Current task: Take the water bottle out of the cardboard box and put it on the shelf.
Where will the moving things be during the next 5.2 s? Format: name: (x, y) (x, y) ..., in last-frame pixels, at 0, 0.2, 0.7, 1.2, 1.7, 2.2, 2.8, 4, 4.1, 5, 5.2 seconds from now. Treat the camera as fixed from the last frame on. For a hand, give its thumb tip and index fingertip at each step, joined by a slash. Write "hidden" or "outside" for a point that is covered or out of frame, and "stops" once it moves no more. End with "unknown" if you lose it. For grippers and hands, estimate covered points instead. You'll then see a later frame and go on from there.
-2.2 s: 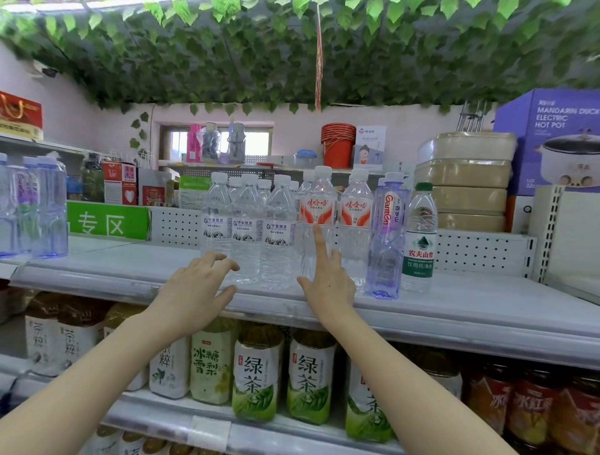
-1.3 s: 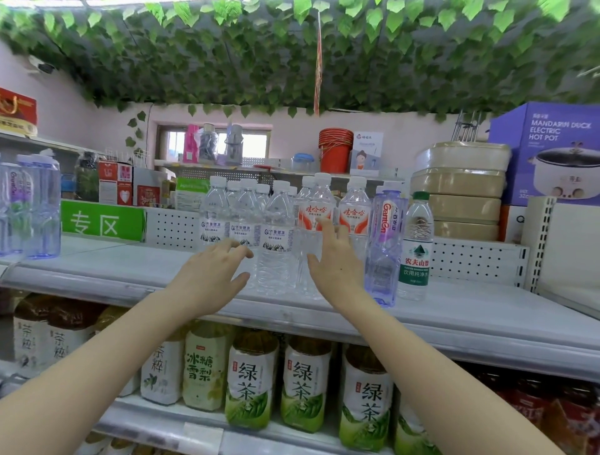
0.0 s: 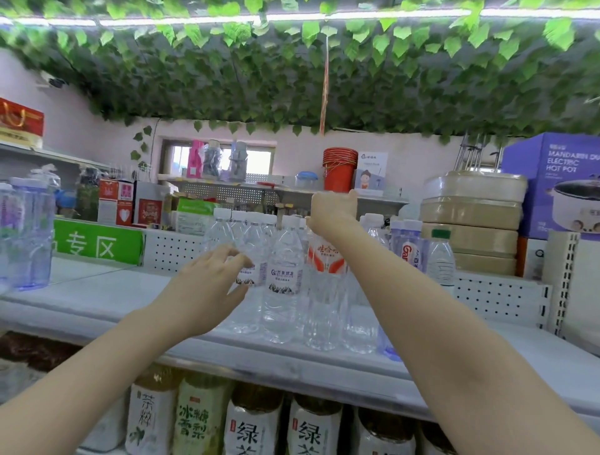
left hand: (254, 278)/(258, 258) (257, 278)/(260, 259) (267, 281)/(270, 259) (258, 288)/(262, 263) (250, 288)/(253, 265) (260, 297)/(263, 272) (266, 331)/(268, 302) (284, 345)/(283, 316) (282, 352)/(281, 321) outside outside
right hand: (319, 212)/(318, 211) (317, 214)/(319, 210) (318, 210)/(320, 205) (328, 211)/(328, 196) (326, 212)/(334, 202) (319, 201)/(332, 208) (357, 299)/(355, 271) (347, 346)/(348, 327) (348, 347)/(354, 328) outside outside

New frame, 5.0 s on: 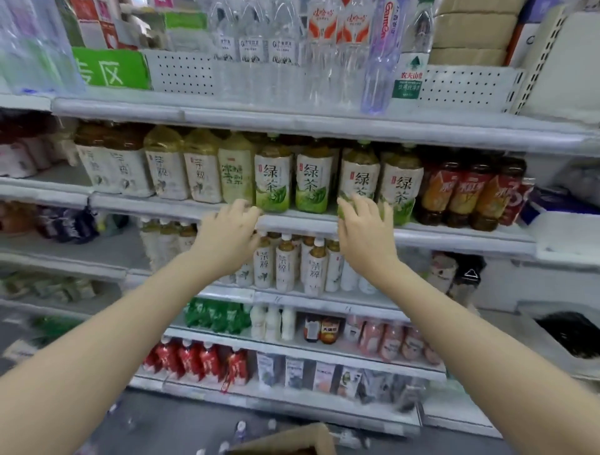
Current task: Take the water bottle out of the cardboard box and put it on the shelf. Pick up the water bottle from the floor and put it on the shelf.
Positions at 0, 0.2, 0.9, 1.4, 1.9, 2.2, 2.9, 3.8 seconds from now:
left hand: (260, 229)/(258, 210) (250, 270)/(252, 247) (252, 416)/(255, 391) (284, 452)/(285, 431) outside/(323, 451) outside outside/(343, 453) outside/(369, 444)
right hand: (346, 226)/(345, 203) (344, 272)/(345, 250) (348, 418)/(342, 386) outside/(363, 443) outside outside outside outside

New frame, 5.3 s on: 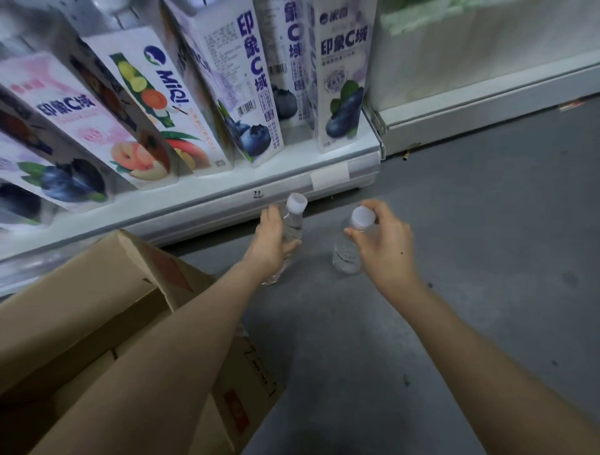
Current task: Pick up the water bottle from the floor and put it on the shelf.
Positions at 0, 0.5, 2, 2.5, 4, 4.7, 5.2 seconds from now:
clear water bottle with white label: (352, 245) (337, 239) hidden hidden hidden hidden hidden
clear water bottle with white label: (286, 236) (218, 172) hidden hidden hidden hidden hidden
left hand: (297, 239)/(282, 208) (222, 166)/(138, 51) unknown
right hand: (346, 228)/(357, 211) (347, 167)/(375, 81) unknown

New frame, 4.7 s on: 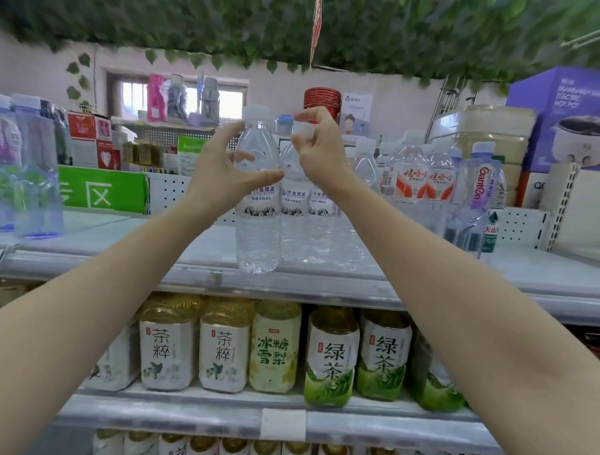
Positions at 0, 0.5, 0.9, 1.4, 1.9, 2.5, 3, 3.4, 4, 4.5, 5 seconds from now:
clear water bottle with white label: (296, 194) (284, 200) (275, 200) (271, 200) stops
clear water bottle with white label: (258, 192) (242, 191) (225, 189) (216, 188) (217, 192) (254, 221) (299, 229) (306, 231) (329, 179) (313, 194) (311, 199)
left hand: (287, 174)/(248, 120) (270, 172)/(235, 120) (251, 165)/(215, 113) (242, 166)/(207, 113) (245, 169)/(209, 114) (286, 197)/(235, 137) (319, 196)/(265, 150) (336, 200)/(279, 148) (241, 198)/(234, 182) (212, 206)/(211, 195) (219, 204)/(220, 192)
right hand: (297, 137)/(296, 120) (282, 138)/(282, 129) (274, 135)/(275, 124) (267, 136)/(270, 127) (280, 144)/(285, 125) (316, 222)/(318, 193) (298, 283)/(316, 220) (286, 286)/(320, 216) (301, 219)/(341, 179) (288, 221)/(330, 190) (285, 226)/(335, 195)

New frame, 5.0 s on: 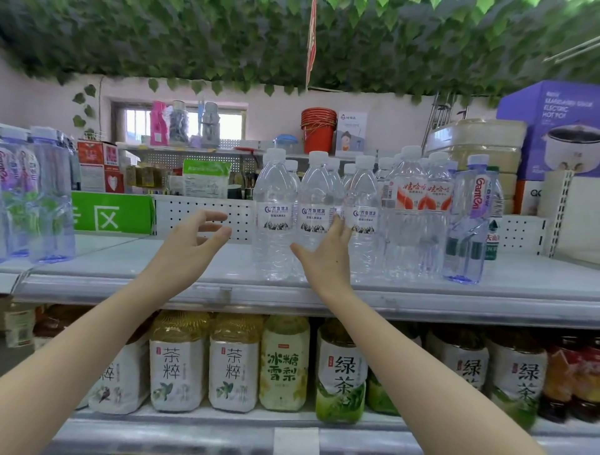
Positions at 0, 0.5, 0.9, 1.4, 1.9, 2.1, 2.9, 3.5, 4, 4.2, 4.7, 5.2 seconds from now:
left hand: (229, 222)/(229, 211) (238, 232)/(237, 220) (268, 279)/(264, 256) (309, 352)/(304, 310) (330, 446)/(322, 394) outside/(319, 442) outside outside outside outside outside outside
right hand: (291, 241)/(339, 210) (305, 258)/(340, 216) (349, 291)/(358, 249) (435, 364)/(424, 318) (459, 442)/(437, 393) outside/(445, 427) outside outside outside outside outside outside

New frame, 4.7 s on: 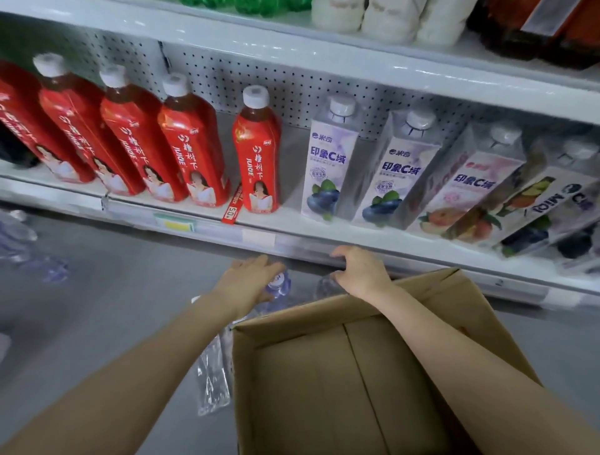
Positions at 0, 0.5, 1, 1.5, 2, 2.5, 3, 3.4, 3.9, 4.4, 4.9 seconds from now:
purple-tinted water bottle: (277, 292) (272, 289) (278, 167) hidden hidden hidden hidden hidden hidden hidden hidden
clear water bottle with white label and QR code: (329, 286) (325, 284) (344, 231) hidden hidden hidden hidden hidden hidden hidden hidden
left hand: (275, 292)/(285, 266) (273, 287)/(285, 275) (261, 210)/(270, 184) unknown
right hand: (332, 271)/(330, 251) (329, 270)/(324, 270) (368, 215)/(353, 195) unknown

